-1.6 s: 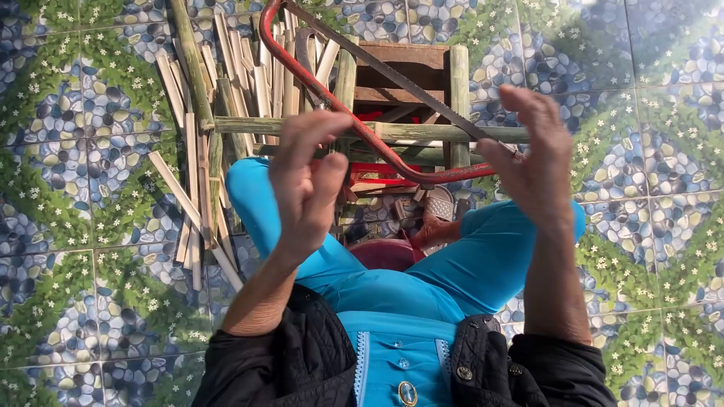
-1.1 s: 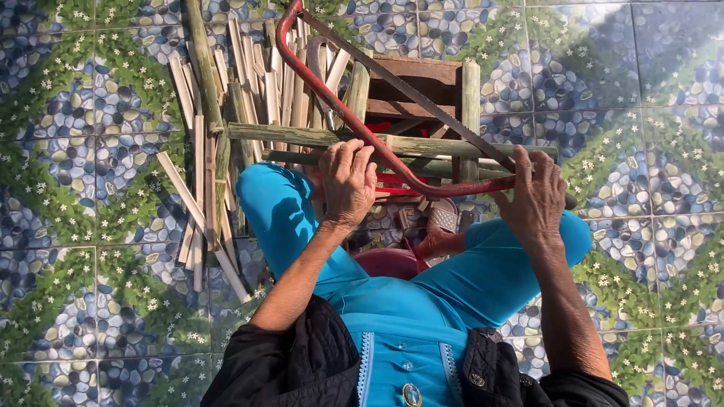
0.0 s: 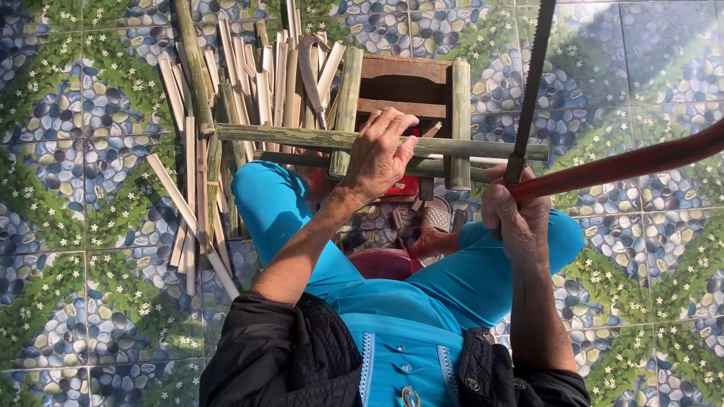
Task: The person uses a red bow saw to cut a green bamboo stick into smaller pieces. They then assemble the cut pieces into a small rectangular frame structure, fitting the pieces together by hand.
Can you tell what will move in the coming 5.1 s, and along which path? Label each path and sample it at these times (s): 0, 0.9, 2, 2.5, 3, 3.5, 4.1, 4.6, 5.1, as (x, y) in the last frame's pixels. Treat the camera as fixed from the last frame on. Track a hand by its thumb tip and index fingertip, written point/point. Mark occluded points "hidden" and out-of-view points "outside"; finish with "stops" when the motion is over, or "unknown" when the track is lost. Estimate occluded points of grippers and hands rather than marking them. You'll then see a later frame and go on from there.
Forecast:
red bow saw: (645, 158) (710, 278) (598, 107) (612, 105) (617, 85) (612, 73) (610, 82) (633, 102) (611, 118)
long green bamboo strip: (382, 142) (365, 124) (308, 157) (313, 156) (290, 239) (291, 182) (317, 175) (248, 213) (455, 145)
short bamboo piece with pale inner side: (460, 124) (460, 124) (460, 124) (460, 124) (460, 124) (460, 124) (460, 124) (449, 125) (443, 135)
left hand: (413, 137)/(418, 124) (402, 140)/(416, 111) (365, 148)/(332, 125) (355, 151)/(333, 132) (326, 260)/(322, 238) (327, 199)/(333, 186) (343, 178)/(345, 172) (308, 223)/(310, 219) (420, 181)/(442, 146)
right hand: (495, 187)/(486, 174) (590, 219)/(591, 221) (470, 187)/(470, 184) (465, 184)/(468, 186) (462, 182)/(468, 187) (464, 182)/(469, 186) (460, 183)/(468, 183) (460, 187)/(469, 187) (455, 198)/(457, 203)

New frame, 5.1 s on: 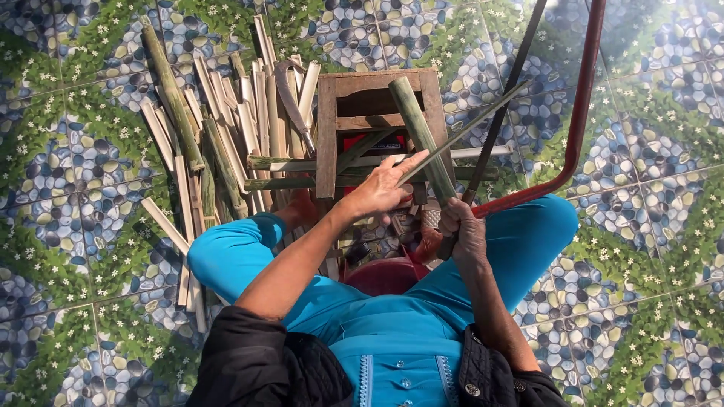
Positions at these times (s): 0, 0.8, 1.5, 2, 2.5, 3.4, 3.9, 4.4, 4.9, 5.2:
red bow saw: (581, 107) (669, 220) (661, 241) (678, 228) (663, 221) (631, 217) (633, 220) (657, 128) (525, 90) (497, 89)
long green bamboo strip: (436, 153) (354, 244) (275, 214) (287, 186) (290, 198) (288, 208) (303, 212) (280, 142) (277, 118) (275, 114)
short bamboo piece with pale inner side: (423, 142) (380, 209) (365, 174) (374, 147) stops
left hand: (409, 189)/(426, 152) (366, 251)/(371, 248) (346, 202)/(345, 201) (356, 182)/(355, 169) (353, 186)/(357, 170) (350, 204)/(350, 205) (347, 208)/(327, 204) (350, 128)/(333, 133) (328, 113)/(338, 93) (320, 117)/(330, 95)
right hand: (447, 201)/(450, 205) (520, 205)/(512, 202) (546, 209)/(539, 204) (534, 207)/(529, 207) (528, 205)/(525, 205) (525, 201)/(525, 199) (541, 206)/(543, 193) (493, 215)/(499, 197) (465, 216)/(475, 199) (454, 222)/(465, 204)

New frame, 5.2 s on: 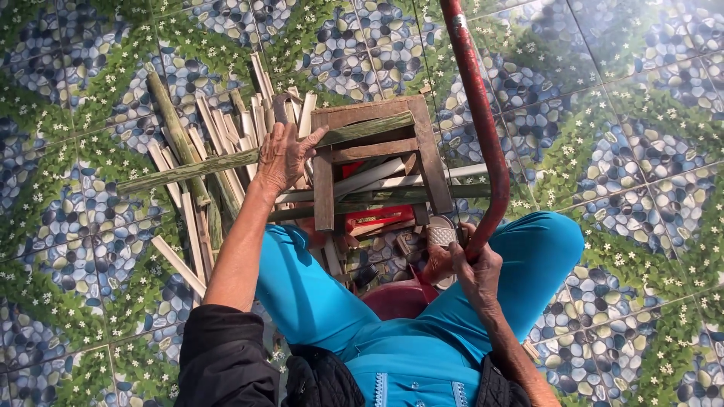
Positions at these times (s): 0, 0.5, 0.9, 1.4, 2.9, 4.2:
red bow saw: (481, 113) (448, 115) (466, 108) (552, 110) (436, 118) (448, 114)
long green bamboo strip: (269, 153) (271, 149) (242, 144) (105, 71) (275, 151) (270, 147)
left hand: (313, 151)/(321, 130) (307, 152)/(322, 131) (284, 144)/(299, 124) outside (224, 156)/(223, 162) (236, 146)/(228, 157)
right hand: (452, 245)/(461, 226) (439, 246)/(446, 254) (450, 248)/(455, 248) (471, 247)/(477, 227) (424, 257)/(430, 251) (422, 258)/(426, 241)

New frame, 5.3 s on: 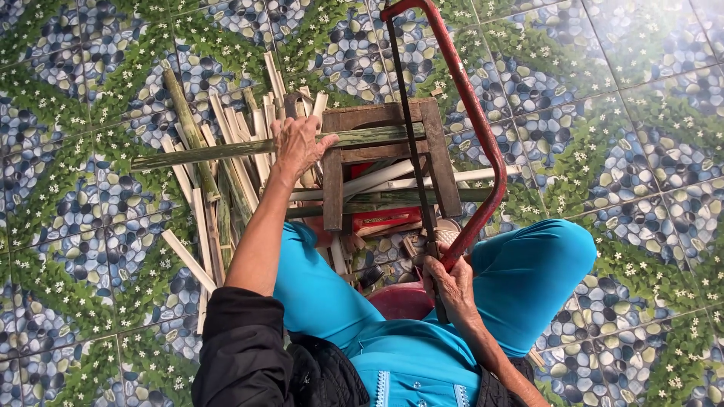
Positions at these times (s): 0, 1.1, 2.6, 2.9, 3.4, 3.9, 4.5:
right hand: (423, 256)/(422, 263) (425, 259)/(424, 251) stops

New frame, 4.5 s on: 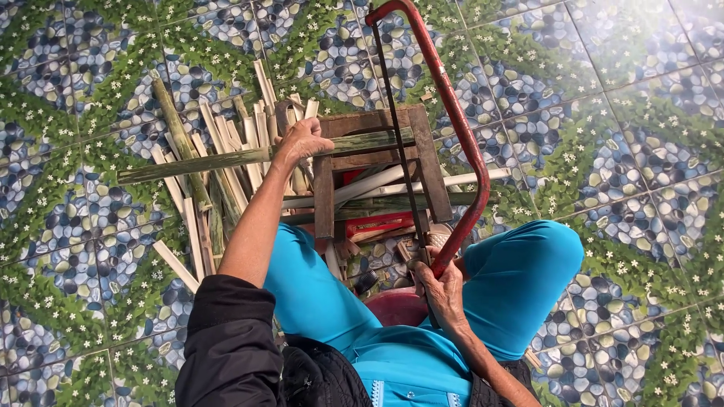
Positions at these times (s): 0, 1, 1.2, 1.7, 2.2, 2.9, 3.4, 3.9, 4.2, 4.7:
red bow saw: (457, 116) (453, 113) (453, 112) (452, 114) (492, 128) (552, 145) (595, 174) (423, 193) (256, 296) (265, 329)
long green bamboo strip: (267, 155) (270, 154) (269, 152) (271, 153) (257, 165) (200, 261) (208, 272) (156, 280) (61, 365) (127, 336)
left hand: (335, 148)/(319, 142) (333, 147)/(319, 141) (334, 147)/(319, 141) (331, 147)/(317, 141) (309, 150)/(295, 144) (223, 245)/(209, 243) (231, 265)/(214, 261) (155, 287)/(140, 283) (78, 360)/(40, 359) (149, 323)/(124, 322)
right hand: (414, 263)/(416, 252) (421, 265)/(425, 248) (420, 265)/(423, 249) (419, 263)/(422, 247) (474, 256)/(485, 244) (607, 264)/(618, 250) (612, 294)/(626, 284) (546, 273)/(561, 272) (459, 284)/(465, 286) (439, 305)/(445, 304)

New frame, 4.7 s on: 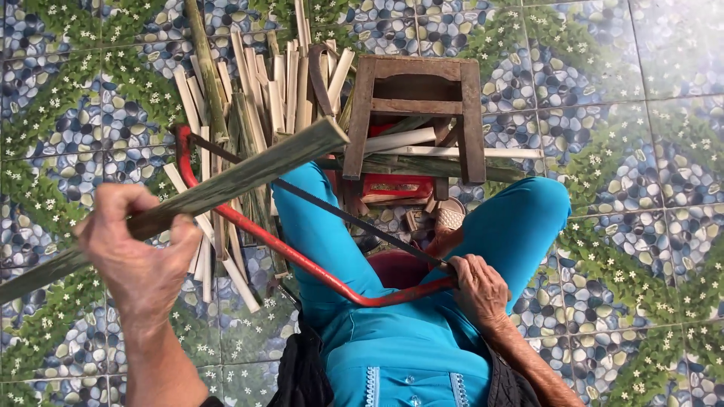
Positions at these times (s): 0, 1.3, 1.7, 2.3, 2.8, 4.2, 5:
red bow saw: (283, 249) (270, 240) stops
long green bamboo strip: (153, 220) (273, 136) (283, 135) (298, 131) (296, 123) (290, 128) (290, 128)
short green bamboo piece: hidden hidden hidden (378, 186) (409, 128) (357, 118) (357, 117)
short bamboo piece with pale inner side: (399, 140) hidden hidden (390, 183) (429, 156) (379, 137) (380, 134)
left hand: (174, 215)/(153, 205) (300, 151)/(283, 134) (306, 150)/(288, 133) (310, 148)/(292, 130) (306, 137)/(287, 121) (302, 139)/(283, 123) (306, 140)/(285, 128)
right hand: (449, 266)/(454, 266) (370, 145)/(367, 132) (387, 154)/(388, 154) (411, 204)/(408, 195) (408, 154)/(413, 143) (364, 127)/(376, 125) (370, 128)/(378, 126)

